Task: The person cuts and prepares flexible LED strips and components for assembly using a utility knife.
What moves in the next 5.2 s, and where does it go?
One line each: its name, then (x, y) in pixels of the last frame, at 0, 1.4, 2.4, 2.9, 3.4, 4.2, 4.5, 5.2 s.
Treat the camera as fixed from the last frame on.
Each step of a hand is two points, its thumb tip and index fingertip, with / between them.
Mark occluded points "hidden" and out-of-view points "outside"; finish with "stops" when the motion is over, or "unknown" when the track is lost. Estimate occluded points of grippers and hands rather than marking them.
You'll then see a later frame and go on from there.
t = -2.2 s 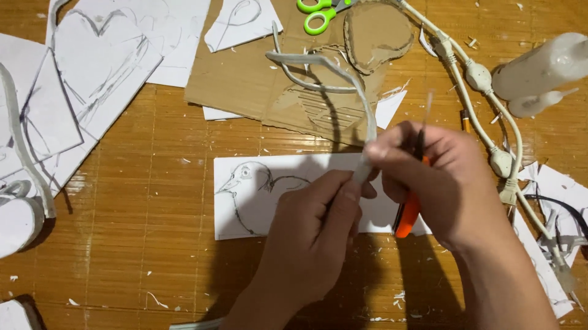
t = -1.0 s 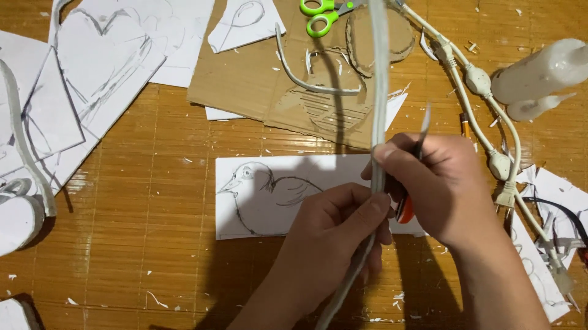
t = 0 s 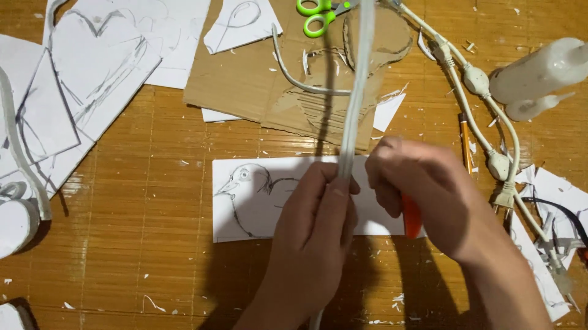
long white flexible LED strip: (345, 167) (357, 157) (363, 164) (363, 163) (360, 161) stops
orange and black utility knife: (411, 209) (348, 181) (355, 186) (351, 186) (348, 182) (345, 181) stops
left hand: (341, 187)/(357, 195) (354, 204)/(361, 146) (361, 209)/(366, 146) (356, 203)/(362, 153) (355, 202)/(370, 155) (350, 201)/(359, 157) (348, 199)/(365, 156) (351, 201)/(367, 156)
right hand: (380, 158)/(381, 200) (367, 183)/(361, 209) (378, 200)/(365, 214) (376, 195)/(363, 215) (376, 193)/(359, 210) (371, 193)/(355, 207) (370, 190)/(355, 207) (373, 194)/(353, 201)

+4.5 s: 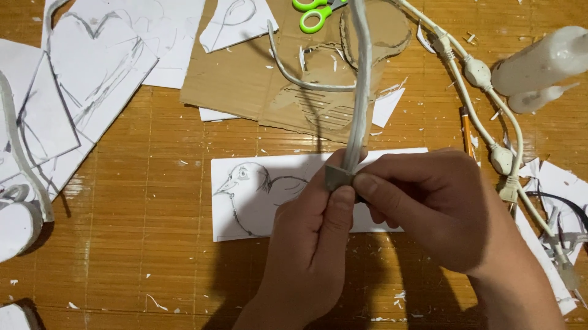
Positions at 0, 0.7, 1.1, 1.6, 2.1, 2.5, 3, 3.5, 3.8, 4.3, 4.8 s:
left hand: (345, 197)/(362, 154) (348, 200)/(364, 153) (348, 198)/(363, 155) (348, 198)/(363, 156) (346, 196)/(362, 158) (350, 201)/(360, 151) (347, 200)/(361, 154) (361, 208)/(368, 156) (359, 208)/(367, 149) (358, 208)/(365, 151) (354, 205)/(366, 153)
right hand: (368, 188)/(354, 205) (371, 192)/(351, 200) (371, 192)/(354, 201) (368, 194)/(351, 201) (366, 189)/(354, 206) (371, 191)/(354, 209) (367, 192)/(360, 215) (371, 193)/(357, 203) (371, 201)/(358, 217) (371, 199)/(362, 216) (370, 197)/(360, 211)

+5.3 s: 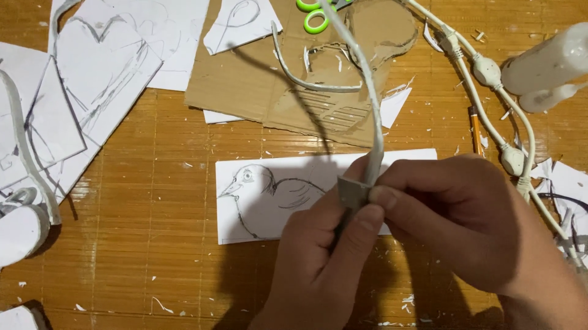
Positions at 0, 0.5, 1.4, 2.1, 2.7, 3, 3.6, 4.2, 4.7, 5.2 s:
long white flexible LED strip: (372, 171) (371, 169) (370, 169) (325, 162) (320, 193) (319, 196) (329, 215) (324, 183) (351, 205) (365, 191)
orange and black utility knife: (355, 193) (351, 189) (354, 186) (404, 148) (414, 203) (418, 208) (420, 215) (495, 219) (519, 207) (438, 253)
left hand: (372, 216)/(385, 161) (365, 215)/(379, 163) (371, 210)/(374, 151) (324, 183)/(328, 160) (328, 203)/(326, 176) (329, 209)/(331, 186) (335, 233)/(336, 214) (333, 191)/(334, 166) (363, 233)/(355, 198) (357, 215)/(372, 193)
right hand: (386, 205)/(371, 225) (385, 204)/(374, 219) (385, 200)/(370, 212) (380, 145)/(392, 179) (378, 154)/(385, 174) (384, 154)/(384, 171) (388, 167)/(386, 189) (502, 163)/(458, 139) (507, 158)/(491, 117) (403, 175)/(386, 220)

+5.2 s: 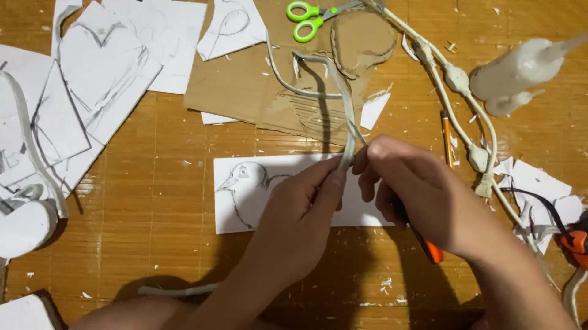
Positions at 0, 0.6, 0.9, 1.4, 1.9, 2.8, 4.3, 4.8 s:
long white flexible LED strip: (345, 163) (352, 162) (347, 144) (325, 151) (358, 161) (365, 216) (365, 200) (341, 301)
orange and black utility knife: (404, 213) (382, 180) (358, 151) (473, 87) (468, 112) (395, 178) (420, 161) (385, 188)
left hand: (338, 181)/(352, 167) (350, 201)/(350, 193) (369, 199)/(353, 182) (332, 154)/(332, 138) (361, 182)/(356, 160) (367, 235)/(357, 229) (362, 216)/(359, 229) (340, 177)/(344, 147)
right hand: (376, 150)/(363, 189) (349, 183)/(360, 199) (343, 165)/(370, 201) (477, 17)/(466, 19) (497, 64)/(476, 48) (360, 178)/(371, 174) (390, 139)/(391, 149) (356, 202)/(352, 197)

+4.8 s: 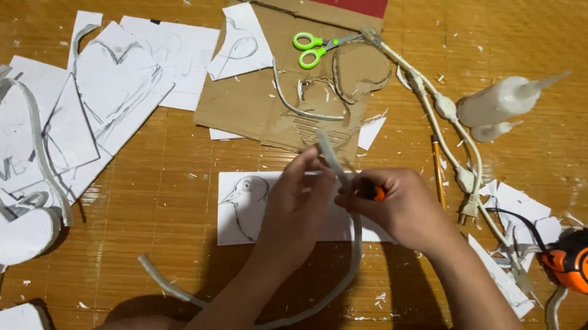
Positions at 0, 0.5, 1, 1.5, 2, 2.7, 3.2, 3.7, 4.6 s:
long white flexible LED strip: (331, 297) (300, 312) (302, 319) (304, 319) (307, 315) (309, 312) (286, 307) (200, 302) (197, 302)
orange and black utility knife: (373, 191) (406, 183) (389, 183) (404, 176) (400, 180) (397, 182) (373, 155) (381, 183) (385, 183)
left hand: (331, 177)/(335, 151) (332, 182)/(337, 150) (343, 196)/(342, 183) (341, 186)/(352, 183) (334, 185)/(344, 176) (355, 199)/(356, 170) (334, 181)/(348, 164) (334, 181)/(350, 163) (336, 175)/(353, 159)
right hand: (346, 204)/(342, 199) (414, 133)/(364, 148) (365, 176)/(342, 164) (372, 186)/(362, 175) (364, 196)/(362, 173) (373, 188)/(361, 180) (380, 166)/(363, 197) (351, 181)/(348, 179) (353, 180)/(351, 178)

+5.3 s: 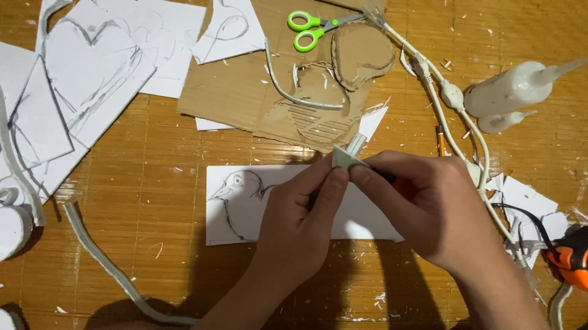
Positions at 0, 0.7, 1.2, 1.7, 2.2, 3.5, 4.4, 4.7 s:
long white flexible LED strip: (184, 321) (184, 317) (185, 315) (185, 316) (185, 316) (186, 317) (188, 312) (191, 311)
orange and black utility knife: (397, 183) (397, 182) (399, 183) (390, 176) (391, 180) (425, 171) (370, 156) (401, 179)
left hand: (340, 175)/(362, 171) (345, 181)/(362, 160) (345, 178)/(361, 163) (342, 178)/(350, 161) (344, 181)/(359, 166) (348, 179)/(379, 189) (348, 178)/(363, 152) (352, 188)/(372, 147)
right hand: (359, 180)/(352, 180) (364, 183)/(355, 183) (361, 183)/(353, 187) (361, 178)/(351, 183) (363, 185)/(357, 195) (382, 168)/(374, 158) (385, 168)/(382, 193) (369, 177)/(369, 181)

